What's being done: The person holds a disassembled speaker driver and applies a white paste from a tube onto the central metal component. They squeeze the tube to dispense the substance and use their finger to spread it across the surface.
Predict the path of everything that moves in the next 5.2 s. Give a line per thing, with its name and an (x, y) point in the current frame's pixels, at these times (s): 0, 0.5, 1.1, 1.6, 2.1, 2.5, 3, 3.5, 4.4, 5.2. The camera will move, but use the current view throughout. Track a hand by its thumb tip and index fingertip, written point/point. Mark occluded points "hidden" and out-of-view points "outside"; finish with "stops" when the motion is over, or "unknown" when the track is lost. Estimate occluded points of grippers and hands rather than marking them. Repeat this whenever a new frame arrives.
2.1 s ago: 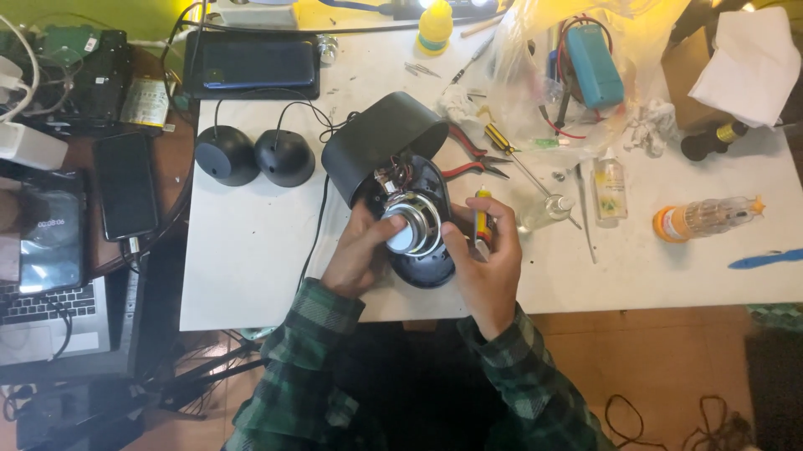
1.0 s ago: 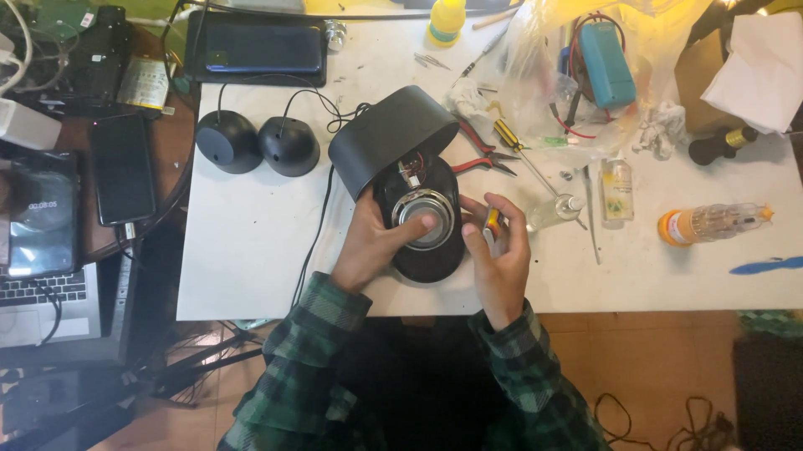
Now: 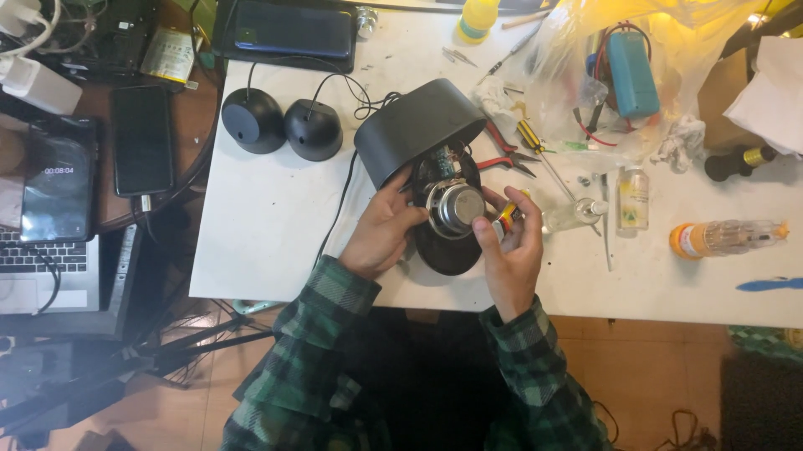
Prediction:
silver and yellow glue tube: (508, 214) (522, 220) (547, 224) (531, 215) stops
left hand: (433, 216)/(424, 154) (453, 209)/(437, 160) (452, 205)/(435, 161) (453, 211)/(437, 162) (462, 213)/(443, 160) (463, 212)/(443, 159) (459, 214)/(440, 160) (460, 213)/(438, 158) (455, 206)/(439, 162) (455, 206)/(437, 159)
right hand: (475, 225)/(506, 193) (492, 244)/(524, 193) (527, 221)/(521, 204) (512, 207)/(509, 199) (507, 206)/(505, 199) stops

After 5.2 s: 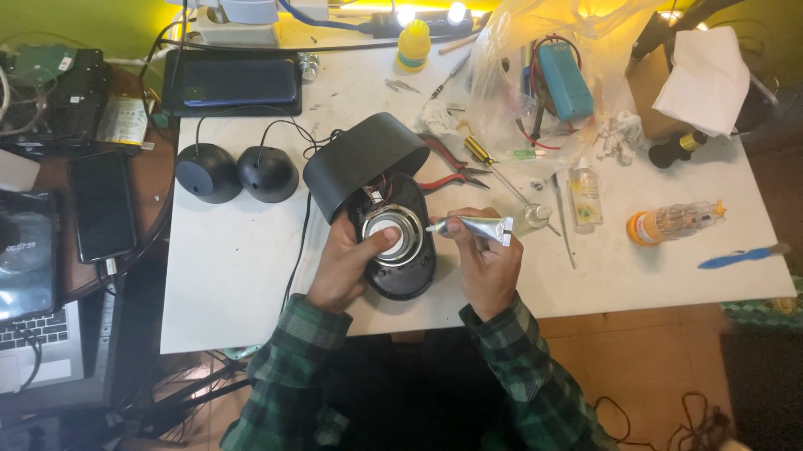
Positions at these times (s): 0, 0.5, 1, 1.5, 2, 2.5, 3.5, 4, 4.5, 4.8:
silver and yellow glue tube: (478, 227) (476, 220) (472, 214) (465, 212) (465, 214) (469, 215) (460, 207) (444, 202) (445, 197) (451, 200)
right hand: (450, 219)/(451, 217) (451, 210)/(451, 208) (447, 204)/(449, 203) (438, 203)/(446, 197) (436, 205)/(444, 201) (443, 206)/(447, 203) (433, 204)/(442, 195) (419, 197)/(427, 191) (416, 193)/(425, 188) (420, 196)/(433, 192)

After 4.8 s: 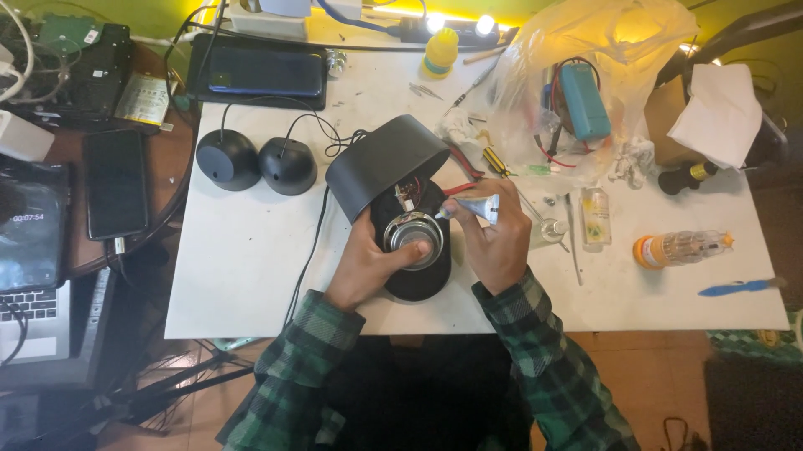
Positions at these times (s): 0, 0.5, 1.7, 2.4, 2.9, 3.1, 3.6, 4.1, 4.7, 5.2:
silver and yellow glue tube: (474, 208) (473, 203) (471, 204) (478, 212) (489, 215) (486, 216) (484, 213) (486, 218) (489, 224) (504, 247)
left hand: (428, 244)/(405, 189) (432, 245)/(406, 191) (433, 244)/(408, 192) (427, 243)/(405, 192) (427, 244)/(405, 192) (430, 244)/(406, 190) (429, 244)/(406, 191) (430, 246)/(406, 192) (429, 243)/(406, 189) (416, 229)/(402, 192)
right hand: (445, 201)/(456, 198) (445, 199)/(459, 196) (444, 198)/(459, 194) (455, 203)/(464, 203) (465, 207)/(479, 206) (464, 207)/(477, 206) (458, 203)/(471, 203) (463, 210)/(472, 210) (468, 215)/(474, 216) (482, 239)/(483, 228)

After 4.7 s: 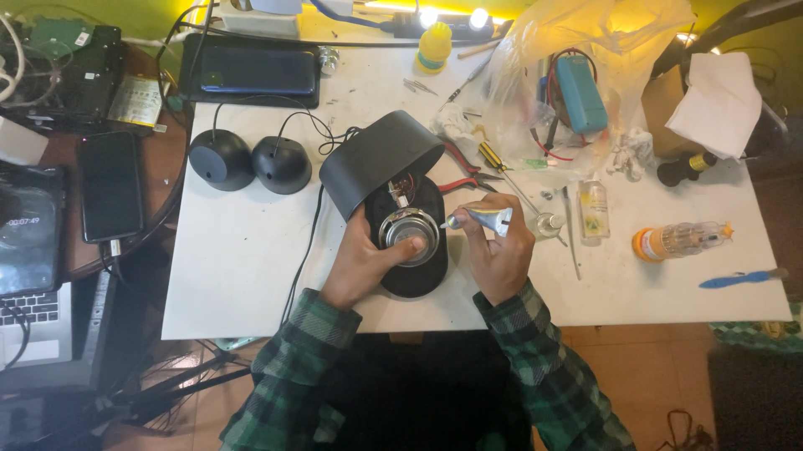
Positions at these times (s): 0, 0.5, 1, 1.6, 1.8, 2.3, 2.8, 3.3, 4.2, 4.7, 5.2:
silver and yellow glue tube: (483, 219) (498, 242) (482, 264) (478, 259) (478, 259) (479, 260) (480, 261) (481, 263) (484, 268) (483, 265) (483, 273)
left hand: (422, 240)/(400, 186) (410, 226)/(396, 189) stops
right hand: (462, 211)/(469, 211) (476, 235)/(477, 223) (448, 246)/(464, 234) (448, 240)/(461, 230) (448, 239)/(459, 230) (451, 237)/(460, 232) (454, 237)/(461, 233) (456, 241)/(463, 237) (458, 245)/(464, 241) (457, 243)/(463, 239) (456, 251)/(462, 246)

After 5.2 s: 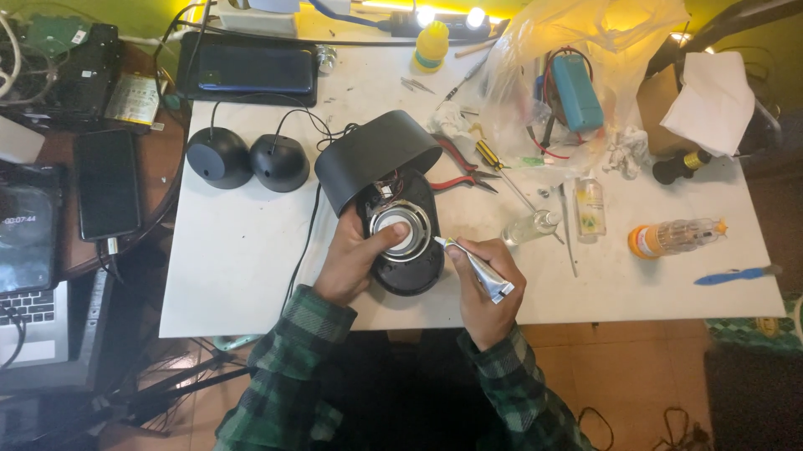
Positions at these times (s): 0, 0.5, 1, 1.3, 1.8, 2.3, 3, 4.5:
silver and yellow glue tube: (481, 269) (479, 275) (479, 276) (477, 277) (475, 279) (493, 278) (480, 275) (492, 255)
left hand: (411, 224)/(394, 181) (408, 226)/(393, 183) (407, 225)/(393, 185) (407, 224)/(392, 185) (406, 222)/(390, 182) (398, 211)/(389, 182) (410, 221)/(393, 180) (402, 216)/(396, 188)
right hand: (454, 248)/(460, 242) (452, 251)/(456, 249) (450, 256)/(453, 252) (447, 257)/(450, 254) (444, 259)/(449, 252) (461, 256)/(479, 244) (449, 256)/(461, 245) (456, 247)/(459, 238)

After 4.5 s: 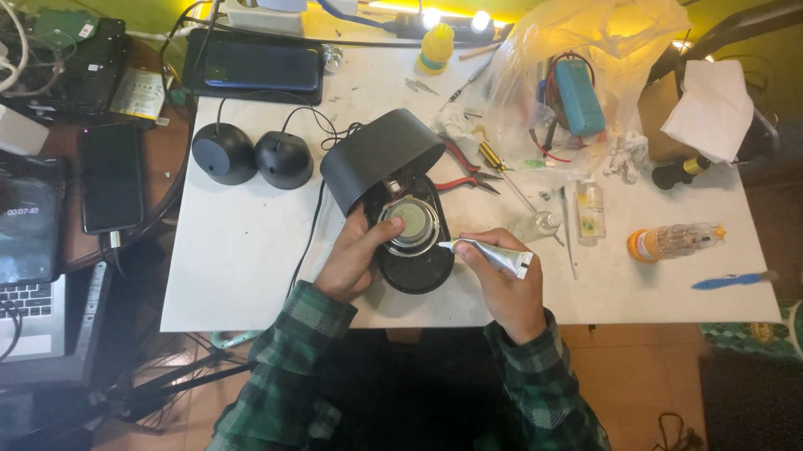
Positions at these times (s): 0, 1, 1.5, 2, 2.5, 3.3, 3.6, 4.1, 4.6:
silver and yellow glue tube: (494, 256) (498, 257) (485, 277) (472, 283) (472, 281) (470, 283) (470, 282) (474, 280) (477, 284)
right hand: (459, 246)/(462, 238) (465, 242)/(468, 234) (454, 257)/(463, 245) (447, 257)/(455, 250) (447, 255)/(453, 251) (447, 256)/(450, 254) (449, 253)/(452, 252) stops

